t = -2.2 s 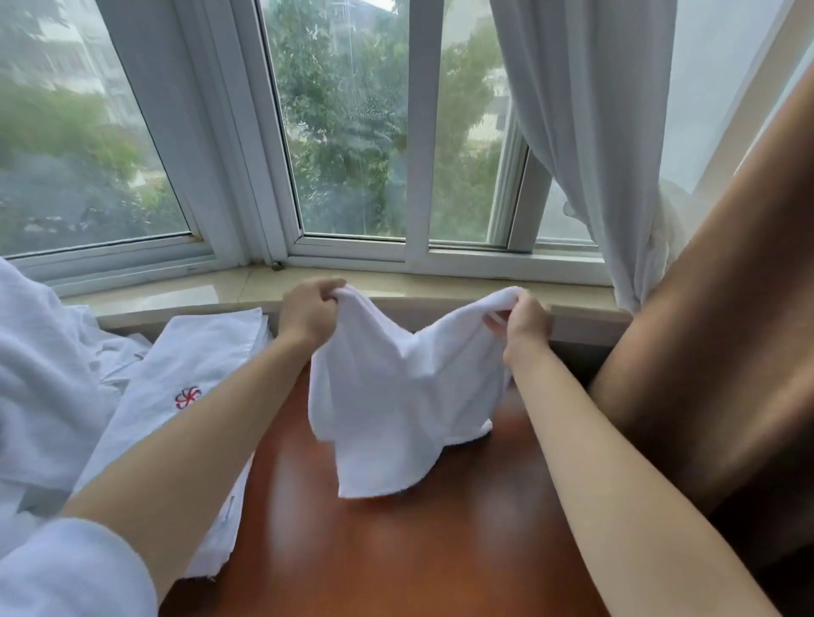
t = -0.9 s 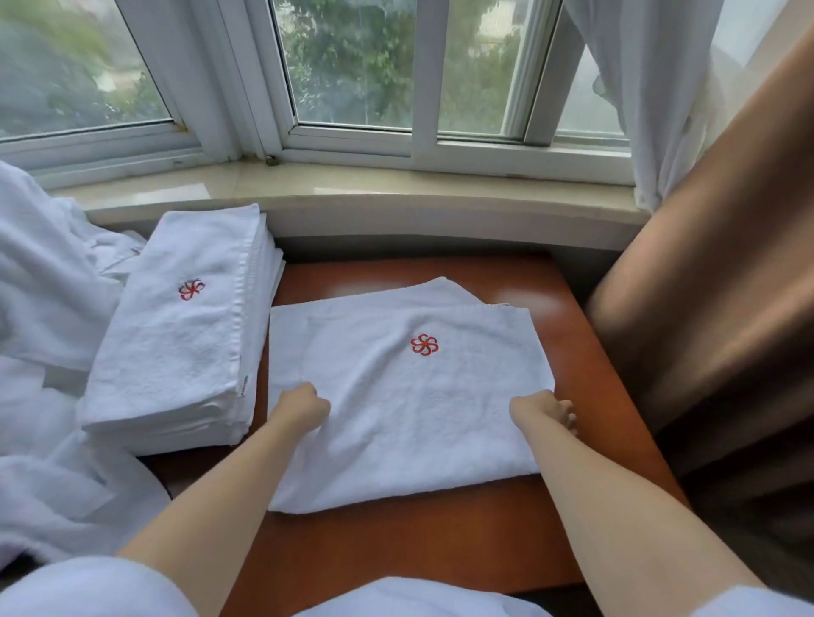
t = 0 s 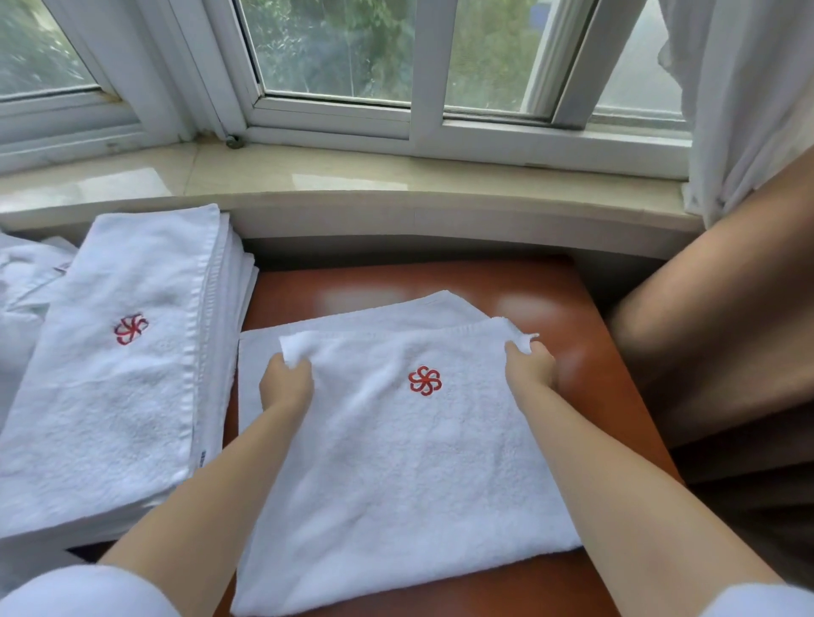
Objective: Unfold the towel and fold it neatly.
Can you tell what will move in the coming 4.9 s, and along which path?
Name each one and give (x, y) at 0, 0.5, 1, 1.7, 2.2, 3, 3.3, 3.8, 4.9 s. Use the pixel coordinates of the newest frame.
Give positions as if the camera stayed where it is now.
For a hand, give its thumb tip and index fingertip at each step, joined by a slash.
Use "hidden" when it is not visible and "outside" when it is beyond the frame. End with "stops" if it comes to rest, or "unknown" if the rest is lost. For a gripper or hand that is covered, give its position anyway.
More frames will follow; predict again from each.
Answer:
white towel with red flower: (407, 452) (403, 452) (393, 423) (391, 425) (382, 444) (401, 397) (400, 396) (399, 396) (423, 383)
left hand: (301, 360)/(298, 363) (287, 346)/(299, 353) (219, 304)/(229, 316) (278, 344)/(258, 339) (334, 344)/(327, 345) (298, 298)/(290, 303) (303, 301)/(279, 312) (307, 281)/(290, 290) (204, 252)/(193, 278)
right hand: (510, 342)/(520, 341) (510, 322)/(510, 320) (523, 267)/(512, 264) (467, 300)/(473, 301) (395, 361)/(406, 344) (514, 266)/(521, 265) (488, 279)/(493, 289) (503, 279)/(506, 283) (631, 247)/(622, 254)

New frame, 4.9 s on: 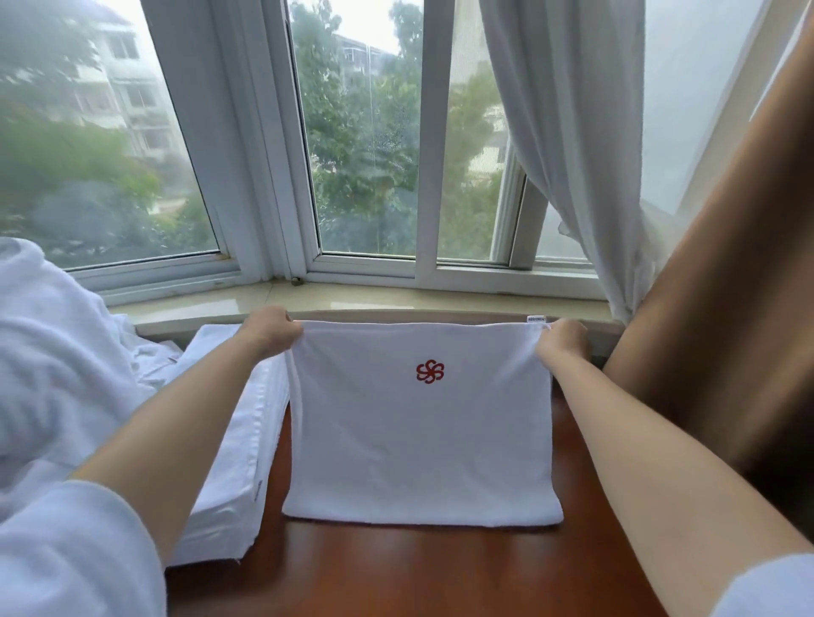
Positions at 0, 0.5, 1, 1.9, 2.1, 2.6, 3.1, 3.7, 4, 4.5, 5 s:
white towel with red flower: (422, 422) (421, 388) (415, 388) (422, 446) (421, 456) (416, 433) (415, 444) (396, 400) (326, 385) (205, 388) (200, 421)
left hand: (292, 330)/(287, 342) (268, 292)/(262, 307) (265, 318)/(273, 319) (298, 428)/(300, 440) (301, 430)/(305, 436) (308, 394)/(315, 392) (318, 412)/(308, 422) (305, 352)/(301, 349) (226, 349)/(219, 345) (104, 408)/(158, 371) (146, 388)/(147, 404)
right hand: (553, 331)/(552, 338) (575, 296)/(581, 296) (540, 312)/(543, 308) (541, 393)/(554, 401) (540, 407)/(551, 412) (522, 384)/(517, 381) (510, 410)/(527, 414) (475, 327)/(479, 326) (392, 289)/(396, 288) (247, 262)/(246, 261) (228, 301)/(241, 290)

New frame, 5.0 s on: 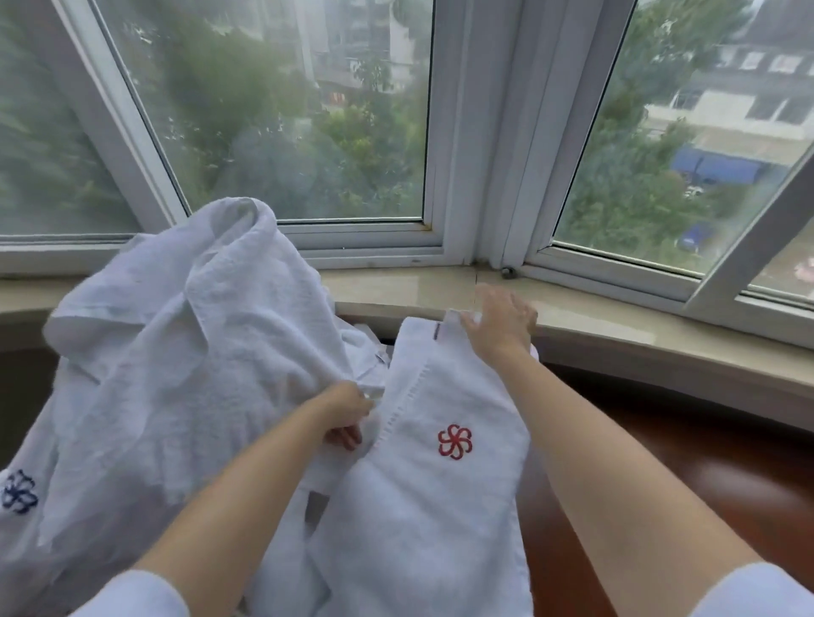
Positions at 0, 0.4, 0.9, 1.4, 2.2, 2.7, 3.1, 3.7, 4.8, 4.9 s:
white towel with red flower: (432, 464) (441, 465) (434, 443) (436, 440) (431, 443) (447, 458) stops
white towel with blue flower: (277, 579) (277, 579) (277, 579) (277, 579) (277, 579) (277, 579) (277, 579) outside outside outside
left hand: (372, 403)/(369, 421) (446, 346)/(438, 360) (406, 325)/(405, 328) (393, 345)/(388, 348) (368, 533)/(370, 512) (380, 591)/(379, 570) (358, 588)/(351, 569) outside/(273, 515) outside outside
right hand: (467, 310)/(478, 295) (519, 377)/(510, 387) (505, 327)/(512, 311) (492, 347)/(505, 343) (450, 538)/(486, 479) (511, 567)/(526, 544) (454, 588)/(463, 555) outside outside outside

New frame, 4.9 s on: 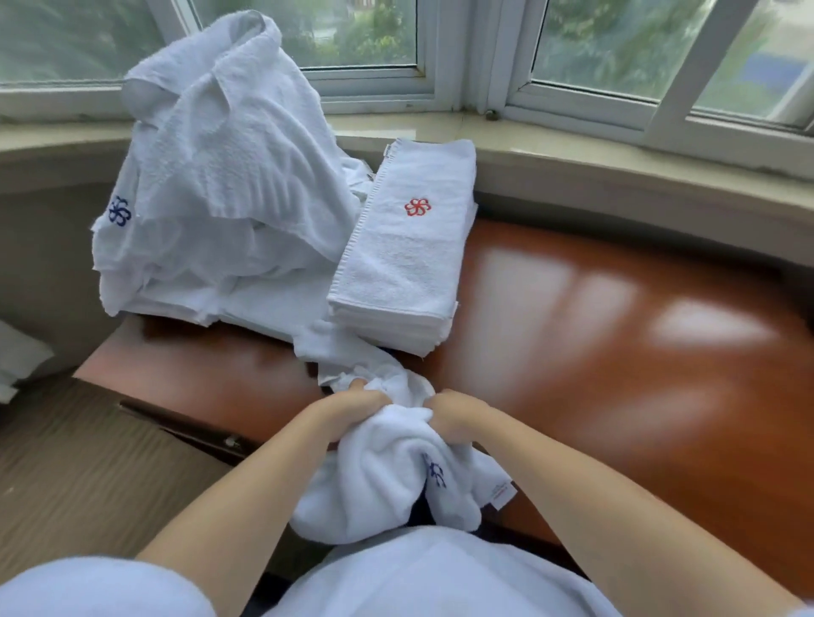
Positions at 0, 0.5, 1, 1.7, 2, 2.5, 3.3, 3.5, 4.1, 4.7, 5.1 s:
white towel with blue flower: (388, 458) (558, 399) (572, 304) (538, 348) (557, 363) (620, 249) (552, 362) (547, 377) (562, 334) (567, 306) (568, 299)
left hand: (384, 396)/(363, 378) (576, 339)/(579, 346) (571, 357)/(549, 326) (500, 431)/(491, 401) (505, 383)/(488, 364) (533, 208)/(562, 172) (483, 434)/(501, 440) (507, 433)/(514, 431) (548, 231)/(526, 254) (517, 222)/(499, 216) (570, 325)/(552, 294)
right hand: (418, 428)/(436, 434) (605, 382)/(623, 388) (644, 359)/(633, 336) (611, 422)/(606, 413) (668, 459)/(663, 434) (747, 227)/(757, 220) (654, 476)/(626, 463) (643, 441)/(652, 456) (678, 268)/(667, 273) (665, 251)/(695, 248) (647, 312)/(684, 302)

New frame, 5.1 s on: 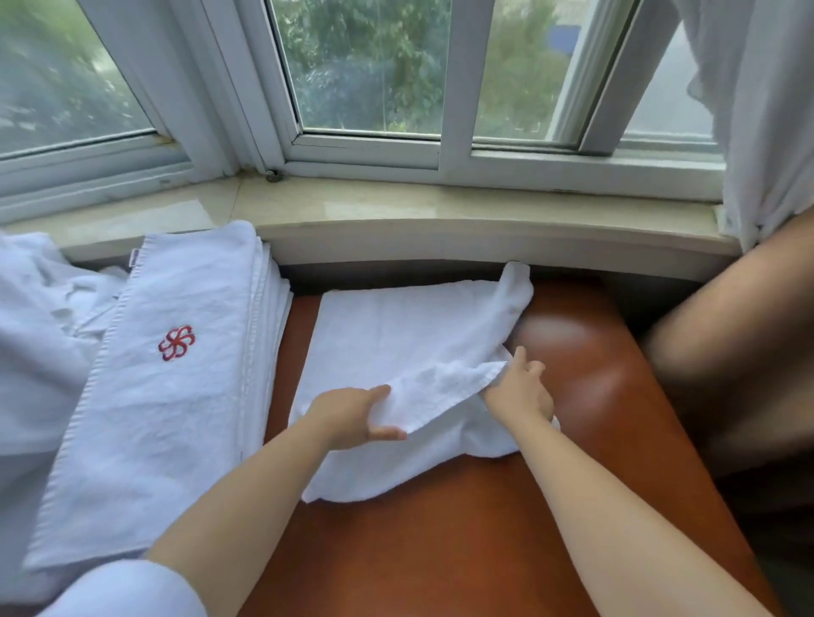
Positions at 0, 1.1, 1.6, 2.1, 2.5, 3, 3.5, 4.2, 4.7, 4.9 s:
white towel with blue flower: (410, 379) (438, 478) (434, 562) outside (423, 572) (420, 560) (415, 549) (425, 485) (414, 501) (421, 491)
left hand: (404, 439)/(386, 386) (256, 371)/(286, 345) unknown
right hand: (485, 383)/(519, 356) (641, 389)/(627, 361) unknown

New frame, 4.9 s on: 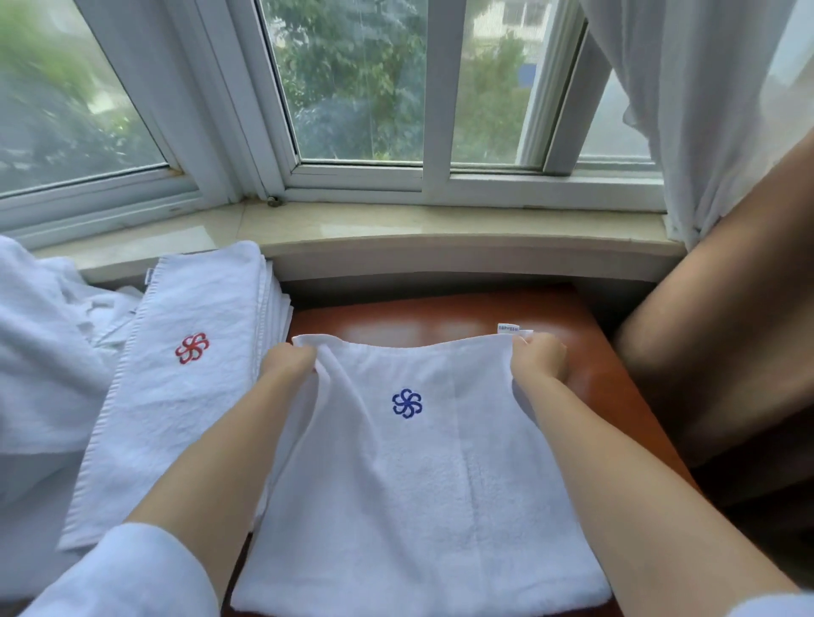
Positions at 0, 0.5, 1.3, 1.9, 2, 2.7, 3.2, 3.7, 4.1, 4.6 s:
white towel with blue flower: (417, 473) (434, 424) (436, 410) (433, 332) (435, 279) (430, 399) (421, 361) (421, 374) (403, 335) (261, 374)
left hand: (304, 352)/(296, 360) (274, 355)/(258, 353) (234, 288)/(214, 282) (248, 218)/(251, 217) (237, 182)/(238, 182) (274, 403)/(279, 391) (296, 316)/(291, 305) (340, 358)/(310, 362) (313, 307)/(307, 300) (128, 344)/(114, 337)
right hand: (523, 339)/(519, 346) (621, 320)/(611, 316) (662, 270)/(653, 274) (628, 218)/(614, 207) (641, 173)/(633, 157) (580, 385)/(585, 385) (545, 304)/(548, 298) (518, 354)/(532, 360) (515, 302)/(529, 303) (351, 281)/(370, 272)

